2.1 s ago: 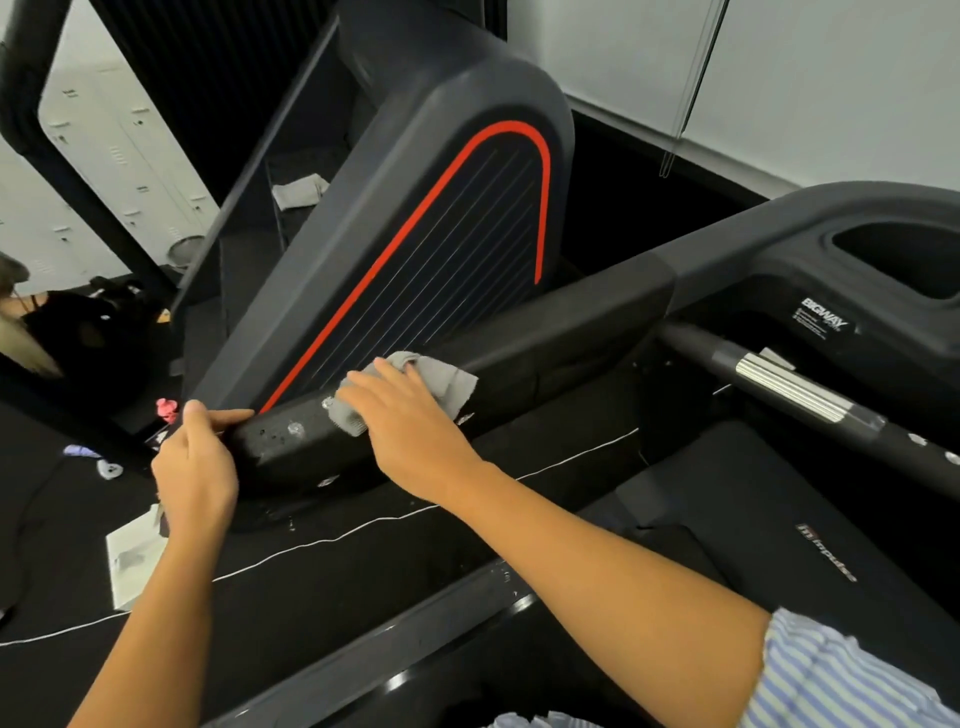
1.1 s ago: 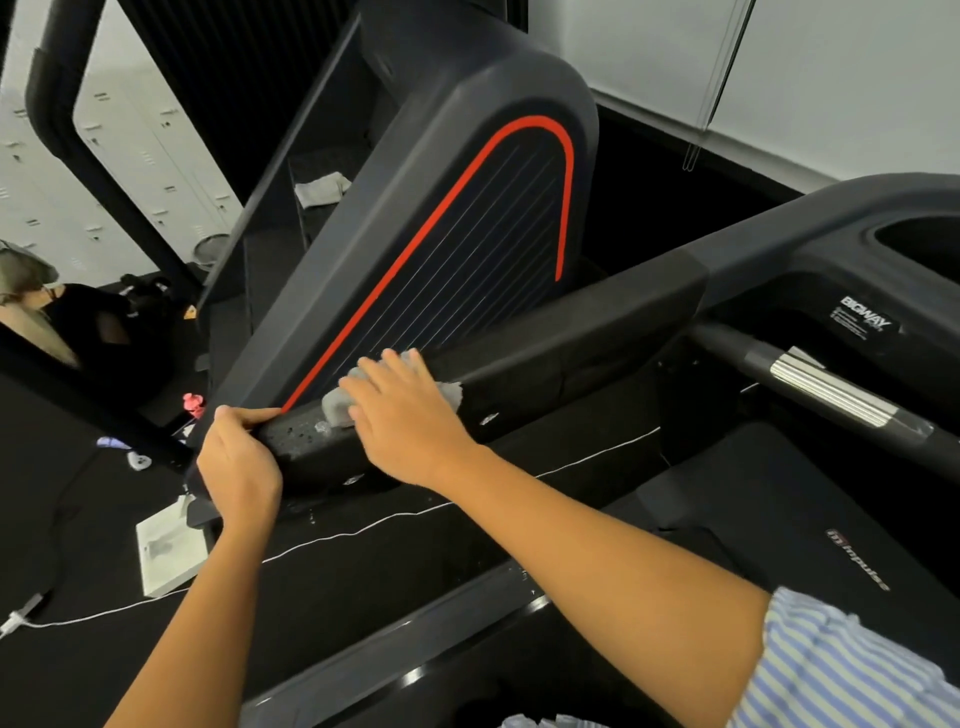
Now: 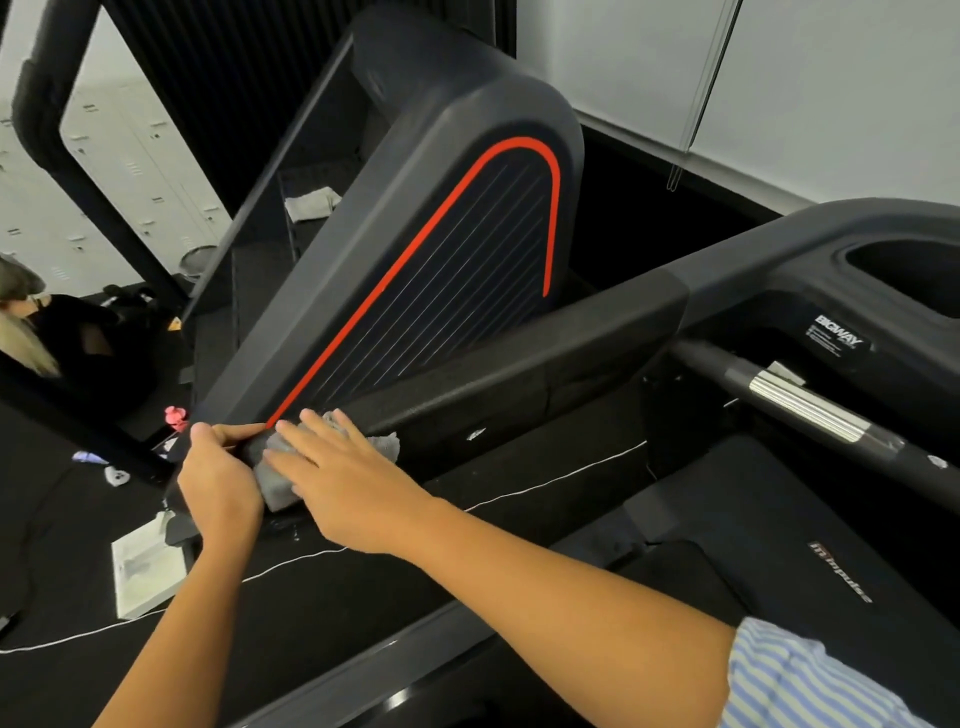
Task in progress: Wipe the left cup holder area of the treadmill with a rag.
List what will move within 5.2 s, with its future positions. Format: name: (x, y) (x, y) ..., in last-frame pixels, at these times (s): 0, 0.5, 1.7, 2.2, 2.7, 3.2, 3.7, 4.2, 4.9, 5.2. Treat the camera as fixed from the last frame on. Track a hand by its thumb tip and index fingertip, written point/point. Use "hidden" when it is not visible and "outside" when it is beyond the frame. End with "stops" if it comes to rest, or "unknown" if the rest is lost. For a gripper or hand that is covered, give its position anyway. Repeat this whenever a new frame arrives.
grey rag: (312, 462) (378, 418) (311, 445) (348, 421) (380, 416) (424, 392) (412, 412) (415, 408) (500, 501) (521, 477)
left hand: (207, 439)/(253, 429) (231, 394)/(264, 379) (328, 428)/(327, 414) (360, 414)/(355, 396) (393, 408)/(386, 390) (439, 389)/(430, 373) (424, 411)/(420, 384) (423, 412)/(420, 381) (484, 463)/(496, 428) (359, 397)/(364, 372)
right hand: (322, 479)/(270, 432) (371, 389)/(358, 360) (471, 358)/(468, 330) (471, 360)/(467, 331) (472, 359)/(468, 332) (473, 359)/(467, 331) (476, 359)/(469, 331) (475, 371)/(474, 333) (484, 474)/(467, 457) (517, 457)/(530, 429)

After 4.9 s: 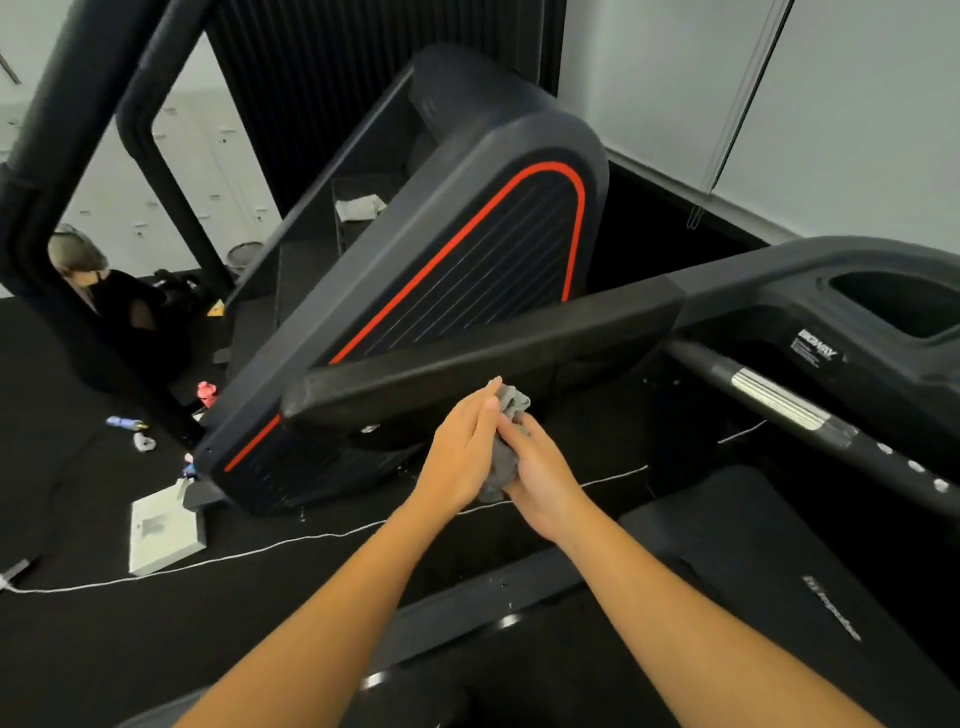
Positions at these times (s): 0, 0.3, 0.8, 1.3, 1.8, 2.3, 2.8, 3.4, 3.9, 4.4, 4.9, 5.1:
grey rag: (506, 438) (525, 432) (482, 417) (485, 418) (490, 418) (373, 432) (397, 445) (432, 439) (552, 364) (647, 389) (841, 417) (877, 436)
left hand: (496, 400)/(508, 379) (399, 343)/(405, 327) (391, 341)/(387, 347) (391, 336)/(385, 340) (390, 337)/(386, 343) (391, 338)/(387, 344) (391, 338)/(387, 343) (389, 341)/(388, 343) (452, 332)/(458, 325) (672, 404)/(677, 365) (861, 408)/(841, 419) (908, 447)/(909, 421)
right hand: (494, 415)/(481, 405) (522, 412)/(536, 393) (490, 395)/(501, 391) (495, 399)/(502, 400) (498, 399)/(510, 395) (369, 448)/(366, 423) (400, 449)/(380, 436) (440, 453)/(425, 431) (544, 367)/(556, 344) (710, 394)/(642, 376) outside outside

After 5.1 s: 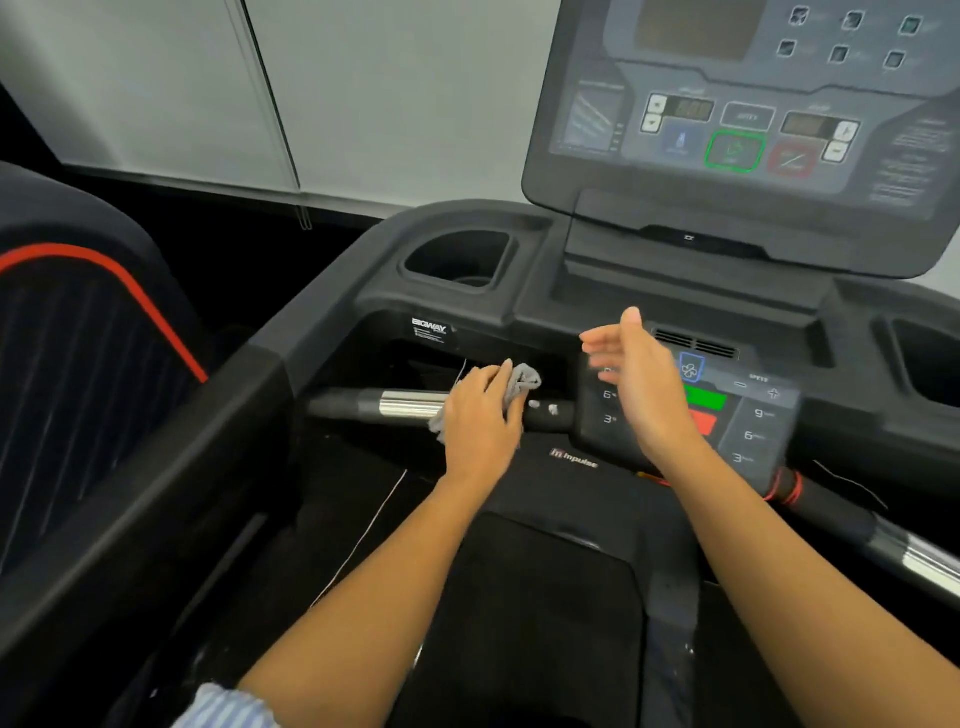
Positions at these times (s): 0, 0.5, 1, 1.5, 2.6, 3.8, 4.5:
grey rag: (499, 393) (500, 408) (505, 409) (374, 408) (402, 374) (441, 403) (456, 402)
left hand: (520, 391)/(510, 366) (527, 403)/(520, 390) (532, 421)/(534, 393) (384, 402)/(382, 376) (390, 351)/(403, 377) (419, 379)/(402, 359) (445, 378)/(449, 356)
right hand: (628, 311)/(579, 342) (567, 347)/(568, 352) (562, 327)/(560, 343) (500, 325)/(494, 333) (463, 359)/(456, 349) (464, 376)/(468, 374) (462, 373)/(458, 341)

